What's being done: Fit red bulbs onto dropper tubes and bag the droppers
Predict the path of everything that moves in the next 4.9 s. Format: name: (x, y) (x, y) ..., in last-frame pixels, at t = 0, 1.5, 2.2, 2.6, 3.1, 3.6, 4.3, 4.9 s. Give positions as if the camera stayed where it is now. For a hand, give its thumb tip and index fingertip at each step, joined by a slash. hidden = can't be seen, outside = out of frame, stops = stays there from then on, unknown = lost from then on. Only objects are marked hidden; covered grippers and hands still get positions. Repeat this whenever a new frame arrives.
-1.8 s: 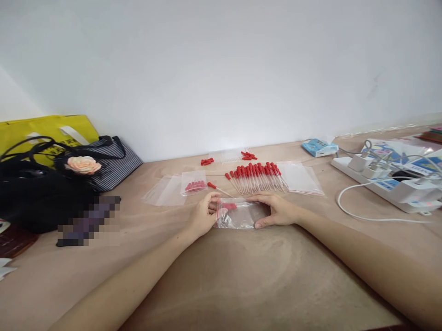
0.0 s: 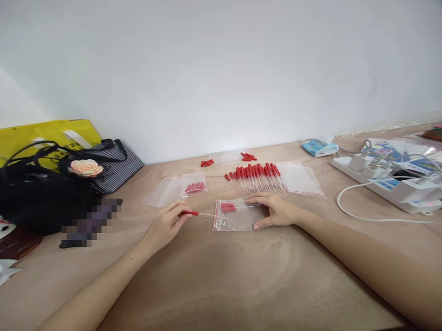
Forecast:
red-bulb dropper: (202, 214) (233, 211) (233, 211) (233, 211) (233, 211) hidden hidden hidden
red-bulb dropper: (232, 184) (232, 184) (202, 201) (188, 220) (199, 219) (226, 218) (233, 216) (233, 216)
left hand: (191, 215)/(193, 215) (221, 178)/(229, 177) (192, 202)/(194, 199) (174, 224)/(177, 222) (186, 221)/(190, 219) (223, 220)/(214, 218) (214, 216)/(213, 218) (232, 170)/(230, 170)

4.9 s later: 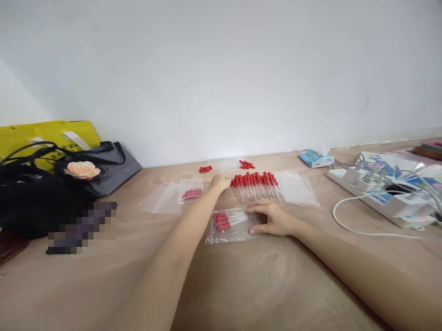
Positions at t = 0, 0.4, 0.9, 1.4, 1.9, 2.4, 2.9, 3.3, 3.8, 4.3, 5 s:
red-bulb dropper: (234, 190) (226, 187) (182, 221) (195, 223) (213, 239) (221, 233) (226, 237) (225, 237) (231, 241) hidden hidden
left hand: (231, 177)/(229, 177) (224, 173)/(222, 173) (174, 208)/(171, 208) (188, 214)/(185, 212) (203, 242)/(199, 238) (211, 239)/(207, 234) (215, 243)/(212, 240) (215, 242)/(219, 242) (218, 248)/(219, 244) (215, 239)/(223, 227) (218, 241)/(229, 225)
right hand: (253, 237)/(244, 214) (252, 236)/(244, 214) (252, 237)/(244, 214) (253, 236)/(245, 214) (253, 236)/(245, 215) (253, 236)/(244, 215) (253, 237)/(244, 215) (255, 238)/(245, 216) (255, 238)/(246, 217) (252, 236)/(249, 227) (252, 237)/(249, 215)

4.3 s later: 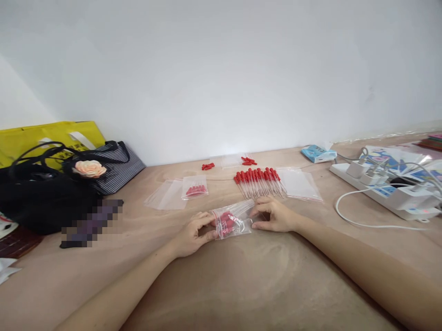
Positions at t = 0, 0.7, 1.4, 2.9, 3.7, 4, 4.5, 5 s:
left hand: (218, 233)/(226, 221) (222, 234)/(232, 219) (223, 234)/(236, 225) (219, 220)/(216, 224) (217, 221)/(219, 222) (217, 220)/(220, 221) (212, 210)/(214, 209) (227, 227)/(221, 216)
right hand: (254, 229)/(252, 221) (255, 230)/(251, 209) (255, 230)/(251, 212) (254, 230)/(246, 218) (253, 224)/(244, 219) (253, 223)/(244, 220) (252, 226)/(242, 214) (252, 217)/(244, 209)

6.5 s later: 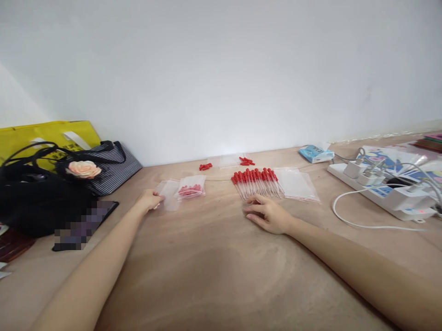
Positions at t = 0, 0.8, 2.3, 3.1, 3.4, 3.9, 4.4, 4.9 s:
clear zip bag: (179, 200) (228, 228) (233, 226) (241, 225) stops
pair of red-bulb droppers: hidden hidden hidden (239, 188) (239, 188) (238, 188) (234, 187) (229, 185)
right hand: (250, 217)/(244, 215) (242, 227)/(240, 218) (242, 247)/(234, 213) (250, 241)/(242, 207) stops

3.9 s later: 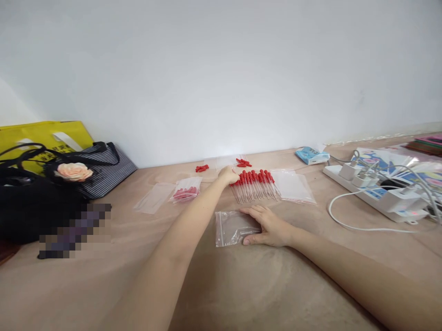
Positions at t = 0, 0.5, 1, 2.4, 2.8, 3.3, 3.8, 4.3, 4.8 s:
pair of red-bulb droppers: (235, 190) (231, 189) (225, 188) (200, 224) (223, 225) (231, 230) (226, 224) (231, 223) (230, 223)
right hand: (244, 247)/(238, 212) (245, 246)/(238, 212) (245, 247)/(238, 212) (245, 247)/(238, 213) (245, 246)/(238, 212) (245, 246)/(238, 211) (252, 246)/(241, 207) stops

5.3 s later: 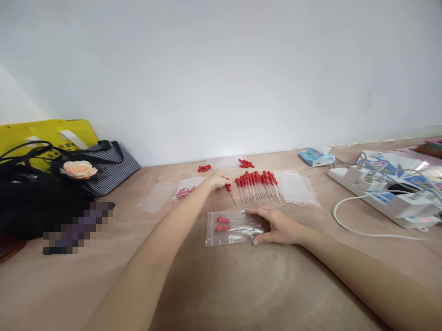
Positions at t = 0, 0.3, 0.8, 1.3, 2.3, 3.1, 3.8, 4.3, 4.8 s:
red-bulb dropper: (230, 188) (213, 184) (188, 218) (216, 226) (232, 228) (232, 228) (232, 228) hidden hidden
red-bulb dropper: (233, 196) (223, 200) (223, 200) (223, 200) (225, 198) (183, 221) (195, 222) (195, 224) (213, 223)
left hand: (231, 176)/(230, 177) (211, 175)/(208, 174) (181, 212)/(174, 209) (211, 230)/(206, 226) (217, 194)/(219, 193) (169, 224)/(174, 223) (184, 225)/(186, 225) (182, 223)/(185, 224) (204, 226)/(201, 222)

